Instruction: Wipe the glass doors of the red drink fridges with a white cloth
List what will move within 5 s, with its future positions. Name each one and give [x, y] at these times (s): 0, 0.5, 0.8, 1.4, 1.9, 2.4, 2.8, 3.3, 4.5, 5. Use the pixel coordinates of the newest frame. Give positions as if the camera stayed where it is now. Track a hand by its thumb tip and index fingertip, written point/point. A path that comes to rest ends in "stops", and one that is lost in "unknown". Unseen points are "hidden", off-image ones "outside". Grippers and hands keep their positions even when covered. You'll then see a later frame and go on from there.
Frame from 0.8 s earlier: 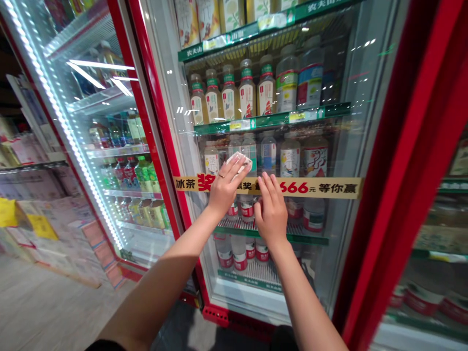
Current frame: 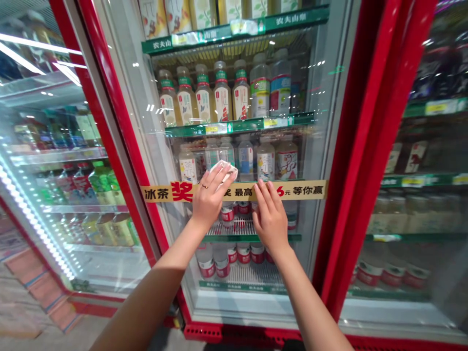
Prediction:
white cloth: [227, 171] [220, 171] [225, 169] [251, 173] [257, 178] [272, 168] [273, 164] [289, 165] [312, 169] [317, 171]
left hand: [217, 186]/[237, 172] [219, 186]/[230, 173] [227, 183]/[239, 170] [250, 188]/[267, 176] [255, 193]/[273, 182] [266, 184]/[289, 170] [267, 180]/[291, 166] [282, 180]/[302, 170] [308, 184]/[332, 175] [313, 185]/[330, 177]
right hand: [258, 208]/[258, 185] [261, 201]/[256, 179] [262, 203]/[253, 183] [278, 212]/[276, 188] [288, 218]/[284, 192] [297, 214]/[298, 186] [305, 213]/[305, 185] [308, 213]/[310, 185] [338, 219]/[343, 192] [340, 221]/[341, 193]

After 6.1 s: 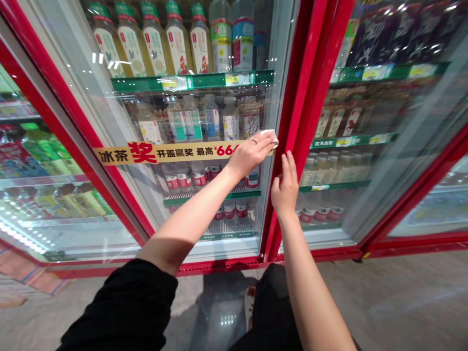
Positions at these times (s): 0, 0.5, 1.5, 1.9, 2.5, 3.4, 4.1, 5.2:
white cloth: [269, 138] [262, 144] [255, 150] [254, 146] [232, 147] [221, 165] [225, 147] [223, 137]
left hand: [265, 151]/[276, 145] [258, 156]/[271, 149] [249, 163]/[266, 157] [247, 160]/[267, 152] [225, 160]/[246, 151] [220, 167]/[226, 143] [191, 174]/[186, 157] [192, 175]/[187, 159]
right hand: [280, 180]/[282, 153] [280, 180]/[280, 154] [277, 179]/[278, 154] [276, 178]/[279, 152] [266, 178]/[263, 153] [228, 162]/[228, 150] [228, 158]/[214, 145] [223, 153]/[201, 137]

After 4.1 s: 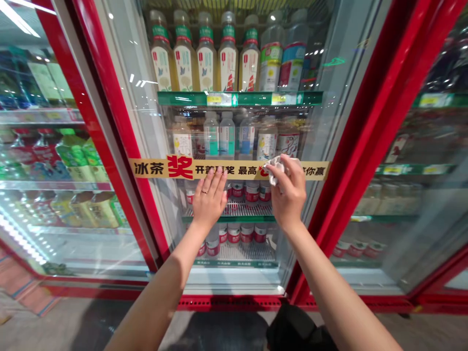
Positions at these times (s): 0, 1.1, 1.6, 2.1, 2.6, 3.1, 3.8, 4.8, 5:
white cloth: [276, 167] [276, 155] [262, 159] [258, 163] [256, 175] [250, 173] [258, 159] [236, 163] [212, 155]
left hand: [223, 192]/[226, 174] [224, 193]/[225, 175] [224, 195]/[226, 174] [222, 199]/[227, 176] [188, 201]/[206, 188] [191, 200]/[204, 189] [191, 200]/[205, 190] [190, 200]/[203, 189] [165, 177]/[166, 156]
right hand: [275, 178]/[264, 164] [268, 173]/[253, 154] [263, 167]/[260, 143] [259, 167]/[247, 151] [256, 183]/[244, 170] [255, 181]/[239, 168] [252, 174]/[235, 155] [240, 176]/[219, 164] [220, 164]/[205, 149]

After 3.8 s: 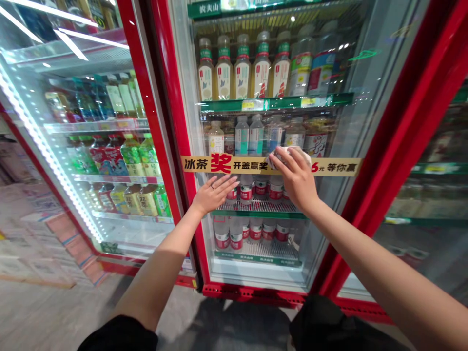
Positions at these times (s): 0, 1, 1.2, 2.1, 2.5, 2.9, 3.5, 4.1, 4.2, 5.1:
white cloth: [291, 156] [269, 160] [248, 152] [239, 163] [220, 164] [211, 155] [198, 146] [185, 145] [183, 153] [192, 160]
left hand: [224, 193]/[238, 184] [224, 192]/[237, 183] [204, 172]/[207, 154] [195, 172]/[185, 156] [196, 173]/[184, 157] [192, 173]/[179, 158] [193, 174]/[178, 160] [192, 172]/[182, 159] [192, 173]/[185, 160] [195, 181]/[182, 168]
right hand: [284, 170]/[271, 152] [272, 171]/[254, 160] [255, 160]/[243, 147] [246, 169]/[233, 158] [230, 173]/[214, 163] [217, 162]/[205, 151] [202, 150]/[191, 141] [190, 152]/[180, 143] [185, 159]/[178, 155] [198, 164]/[188, 158]

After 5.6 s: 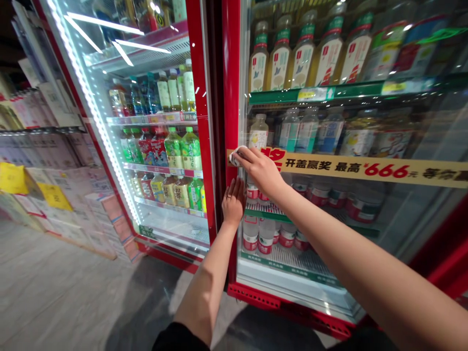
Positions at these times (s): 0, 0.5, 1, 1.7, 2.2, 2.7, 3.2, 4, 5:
white cloth: [235, 157] [234, 157] [244, 162] [254, 162] [260, 164] [268, 167] [281, 185] [253, 167] [273, 174]
left hand: [242, 193]/[243, 180] [240, 195]/[243, 182] [236, 202]/[240, 190] [235, 202]/[238, 188] [234, 202]/[238, 187] [240, 204]/[240, 188] [278, 205]/[288, 179] [253, 175]/[260, 166] [267, 181]/[279, 175]
right hand: [243, 165]/[231, 155] [241, 169]/[230, 161] [251, 174]/[237, 165] [257, 175]/[245, 167] [261, 176]/[248, 166] [279, 177]/[262, 168] [279, 185]/[277, 174] [299, 209]/[294, 182] [324, 209]/[333, 183]

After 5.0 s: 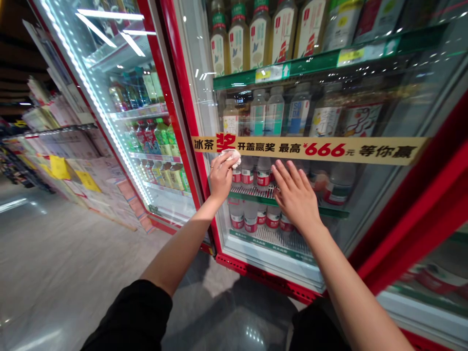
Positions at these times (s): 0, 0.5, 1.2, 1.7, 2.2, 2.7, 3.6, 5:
white cloth: [232, 158] [237, 156] [246, 150] [247, 152] [256, 157] [269, 165] [291, 149] [318, 167]
left hand: [228, 165]/[237, 159] [232, 164]/[242, 158] [240, 158]/[251, 151] [244, 158]/[253, 152] [254, 165]/[264, 160] [266, 173]/[277, 168] [285, 160]/[303, 151] [312, 177]/[332, 175]
right hand: [276, 189]/[274, 165] [278, 191]/[273, 165] [280, 192]/[272, 166] [281, 193]/[277, 167] [288, 192]/[293, 164] [295, 191]/[304, 163] [310, 192]/[322, 165] [340, 202]/[366, 176]

